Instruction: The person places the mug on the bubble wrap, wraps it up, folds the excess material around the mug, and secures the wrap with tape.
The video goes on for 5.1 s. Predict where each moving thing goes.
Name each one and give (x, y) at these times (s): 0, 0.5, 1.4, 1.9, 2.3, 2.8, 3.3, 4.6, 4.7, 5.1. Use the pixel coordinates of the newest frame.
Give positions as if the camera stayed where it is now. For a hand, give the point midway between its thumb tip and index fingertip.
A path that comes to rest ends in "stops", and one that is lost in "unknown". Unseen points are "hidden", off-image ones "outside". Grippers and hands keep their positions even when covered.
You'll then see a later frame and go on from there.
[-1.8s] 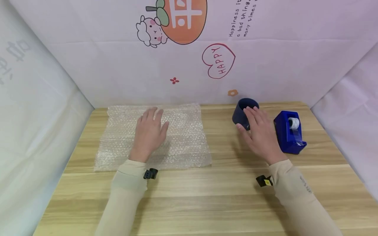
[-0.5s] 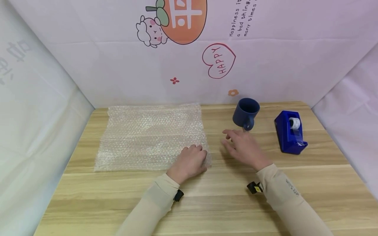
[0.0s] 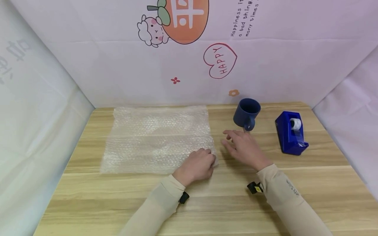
clear bubble wrap sheet: (160, 140) (169, 143) (169, 143) (181, 142) (195, 140) (199, 140) stops
left hand: (214, 168) (225, 173) (189, 144) (180, 141) (179, 142) (176, 144) (172, 149) (172, 152) stops
right hand: (226, 138) (228, 139) (221, 144) (232, 142) (245, 141) (251, 141) (261, 123) (255, 121) (255, 121) (261, 119)

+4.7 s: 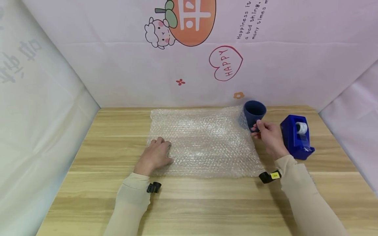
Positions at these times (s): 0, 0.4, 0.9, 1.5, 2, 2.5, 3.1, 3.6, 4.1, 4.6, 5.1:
dark blue mug: (253, 115) (258, 112) (256, 107) (235, 112) (216, 122) (207, 128) (204, 129) (204, 129) (204, 132) stops
right hand: (260, 123) (266, 122) (265, 119) (245, 126) (226, 135) (218, 139) (214, 141) (214, 140) (208, 145) (207, 146) (218, 152)

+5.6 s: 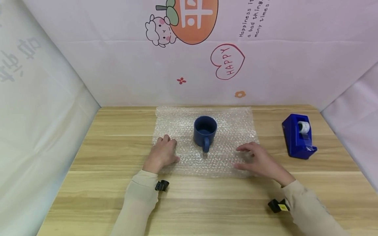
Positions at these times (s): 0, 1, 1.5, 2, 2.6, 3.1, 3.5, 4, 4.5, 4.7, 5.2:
clear bubble wrap sheet: (209, 141) (207, 141) (207, 140) (203, 139) (193, 139) (190, 137) stops
right hand: (239, 158) (251, 164) (261, 158) (253, 135) (228, 117) (207, 112) (201, 115) (198, 116) (197, 112) (197, 115) (199, 121)

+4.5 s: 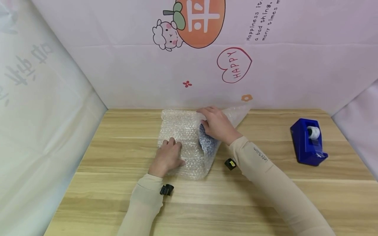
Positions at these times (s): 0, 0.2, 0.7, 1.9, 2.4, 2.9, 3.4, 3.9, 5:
clear bubble wrap sheet: (195, 140) (195, 140) (195, 141) (199, 146) (199, 146) (200, 146) (200, 145) (203, 146) (212, 147)
dark blue mug: (209, 136) (209, 136) (209, 138) (212, 143) stops
left hand: (187, 156) (187, 156) (187, 156) (174, 125) (180, 134) (182, 130) (191, 123) (200, 125) (218, 139)
right hand: (202, 115) (203, 118) (204, 125) (208, 131) (207, 131) (207, 131) (208, 130) (208, 132) (232, 126)

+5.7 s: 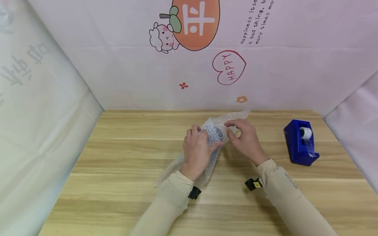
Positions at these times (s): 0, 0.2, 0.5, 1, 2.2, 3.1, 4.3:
right hand: (230, 127) (231, 128) (232, 127) (231, 127) (229, 135) (230, 142) (233, 137)

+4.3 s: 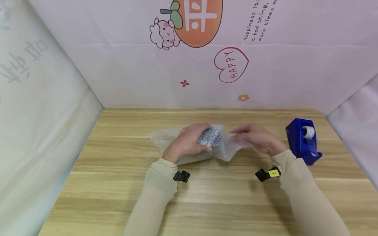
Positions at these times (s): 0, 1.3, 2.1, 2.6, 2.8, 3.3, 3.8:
clear bubble wrap sheet: (204, 143) (197, 143) stops
left hand: (215, 137) (214, 136) (212, 134) (211, 136) (212, 136) (190, 125) (192, 131)
right hand: (235, 136) (228, 132) (217, 141) stops

